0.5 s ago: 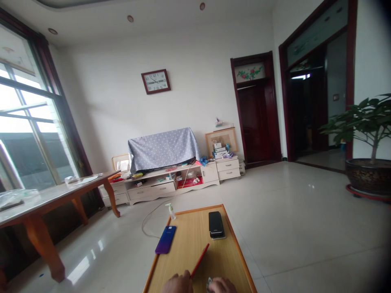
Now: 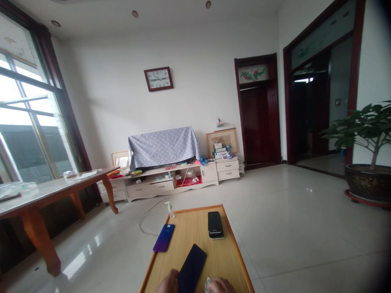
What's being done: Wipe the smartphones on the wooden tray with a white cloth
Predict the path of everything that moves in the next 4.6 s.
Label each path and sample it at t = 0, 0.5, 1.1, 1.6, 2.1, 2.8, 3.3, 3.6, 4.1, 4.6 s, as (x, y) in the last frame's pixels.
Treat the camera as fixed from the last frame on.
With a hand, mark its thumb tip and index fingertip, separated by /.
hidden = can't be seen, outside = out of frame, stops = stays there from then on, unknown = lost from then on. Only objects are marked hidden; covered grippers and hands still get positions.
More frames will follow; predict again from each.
red smartphone with black screen: (195, 270) (190, 268) (194, 284) outside outside outside stops
small white cloth: hidden hidden (210, 286) (209, 289) (208, 283) outside outside outside outside outside

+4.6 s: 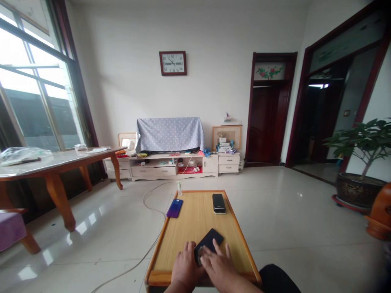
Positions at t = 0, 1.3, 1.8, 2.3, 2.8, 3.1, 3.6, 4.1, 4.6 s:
small white cloth: (201, 254) hidden (198, 243) (199, 249) (201, 255) (215, 240) (204, 255) (207, 253) (204, 251)
right hand: (205, 254)/(200, 249) (198, 254)/(192, 251) (201, 248)/(195, 244) (203, 252)/(198, 246) (205, 259)/(199, 254) (215, 245)/(212, 240) (206, 259)/(202, 253) (208, 256)/(205, 251) (206, 253)/(201, 251)

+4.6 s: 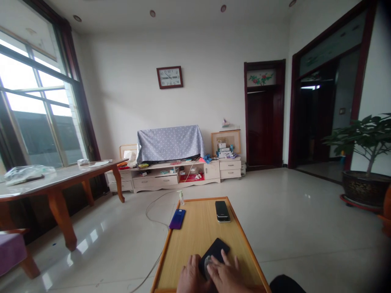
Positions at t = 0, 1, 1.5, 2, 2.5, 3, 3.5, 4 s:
small white cloth: (208, 264) (203, 264) (203, 264) (203, 262) (202, 257) (203, 265) (202, 266) (205, 268)
right hand: (210, 265)/(206, 263) (206, 269)/(199, 261) (206, 269)/(198, 263) (205, 268)/(198, 262) (204, 261)/(199, 256) (207, 266)/(201, 260) (205, 272)/(200, 263) (206, 276)/(203, 265)

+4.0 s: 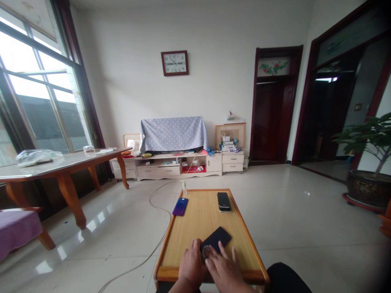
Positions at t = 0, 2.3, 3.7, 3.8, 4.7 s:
small white cloth: (207, 251) (217, 247) (212, 246) (217, 244) (214, 247)
right hand: (209, 258)/(205, 249) (223, 249)/(217, 246) (210, 256)/(206, 251) (213, 252)/(210, 247) (212, 254)/(207, 250)

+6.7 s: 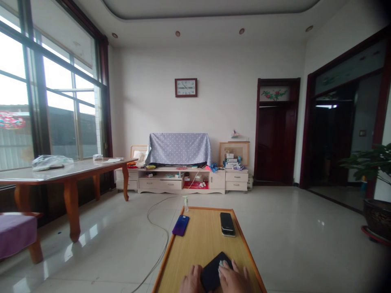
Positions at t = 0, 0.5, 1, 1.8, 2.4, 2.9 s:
red smartphone with black screen: (216, 271) (215, 272) (217, 270) (225, 274) stops
small white cloth: (224, 266) (224, 268) (224, 264) (224, 254) (222, 254) (221, 259)
left hand: outside/(203, 277) outside/(203, 277) outside/(205, 277) (225, 252)/(221, 261) (223, 247)/(220, 258) (220, 245)/(215, 258)

